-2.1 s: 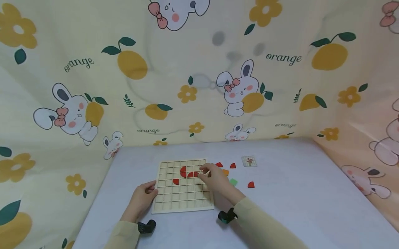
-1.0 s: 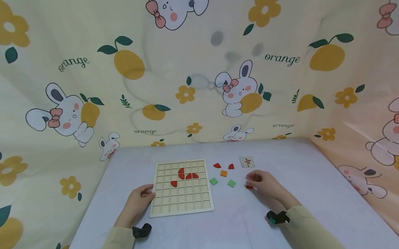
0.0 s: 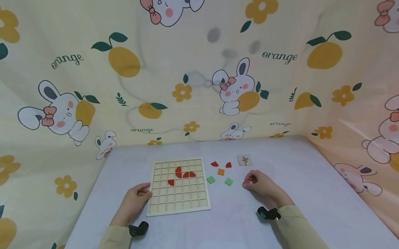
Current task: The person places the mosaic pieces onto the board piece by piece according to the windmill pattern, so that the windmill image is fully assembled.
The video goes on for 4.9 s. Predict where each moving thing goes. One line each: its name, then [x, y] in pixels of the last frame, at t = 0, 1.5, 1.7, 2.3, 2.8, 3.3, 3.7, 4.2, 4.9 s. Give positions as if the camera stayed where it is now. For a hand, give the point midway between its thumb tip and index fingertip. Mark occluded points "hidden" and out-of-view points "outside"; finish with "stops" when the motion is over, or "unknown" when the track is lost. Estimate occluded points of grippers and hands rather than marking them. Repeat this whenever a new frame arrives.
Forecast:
red quarter-circle mosaic piece: hidden [199, 176] [185, 178] [177, 181] stops
right hand: [248, 184] [202, 173] [190, 174] [183, 178] [182, 179] [182, 180] [192, 174] [220, 167] [231, 164]

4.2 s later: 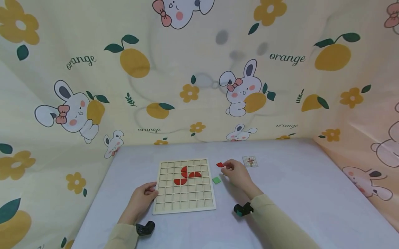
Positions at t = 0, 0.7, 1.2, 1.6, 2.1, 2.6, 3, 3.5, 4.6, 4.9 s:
red quarter-circle mosaic piece: [234, 166] [234, 165] [233, 164] [232, 165] [231, 166] [231, 166] [231, 165] [229, 165] [192, 181] [191, 180]
right hand: [226, 168] [237, 165] [236, 166] [236, 167] [236, 168] [236, 168] [236, 168] [234, 165] [194, 181] [193, 179]

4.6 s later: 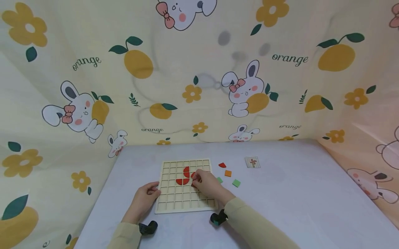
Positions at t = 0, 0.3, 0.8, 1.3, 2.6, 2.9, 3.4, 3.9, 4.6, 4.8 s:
red quarter-circle mosaic piece: [223, 165] [223, 165] [223, 165] [223, 165] [221, 165] [221, 163] [223, 161] [197, 183] [193, 187] [193, 187]
right hand: [196, 181] [195, 179] [194, 181] [206, 170] [226, 166] [227, 166] [228, 163] [202, 181] [197, 186] [197, 186]

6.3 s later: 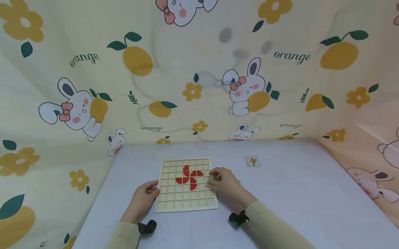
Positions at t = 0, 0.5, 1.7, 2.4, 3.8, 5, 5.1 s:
green square mosaic piece: [218, 179] [219, 179] [217, 179] [194, 183] [185, 187] stops
right hand: [212, 179] [221, 178] [223, 179] [198, 182] [190, 187] [217, 172] [224, 170]

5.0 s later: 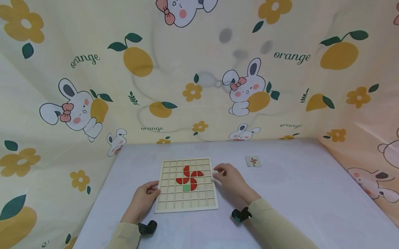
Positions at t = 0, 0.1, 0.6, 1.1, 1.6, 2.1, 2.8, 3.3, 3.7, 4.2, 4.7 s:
orange square mosaic piece: [229, 172] [229, 172] [229, 172] [229, 172] [229, 172] [229, 172] [232, 168] [216, 171] [195, 187] [187, 194] [185, 195]
right hand: [217, 172] [224, 170] [234, 172] [234, 173] [234, 173] [234, 174] [238, 168] [221, 170] [201, 184] [193, 192] [191, 193]

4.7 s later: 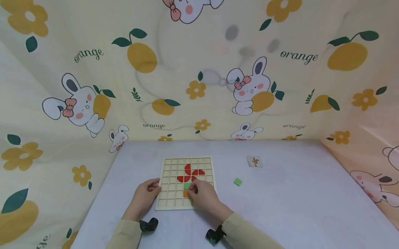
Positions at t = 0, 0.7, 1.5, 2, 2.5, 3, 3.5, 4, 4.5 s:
green square mosaic piece: [238, 181] [238, 181] [238, 181] [237, 181] [238, 181] [237, 182] [233, 181] [214, 184] [197, 193]
right hand: [192, 192] [199, 190] [244, 176] [244, 180] [243, 183] [244, 185] [240, 182] [222, 184] [204, 191]

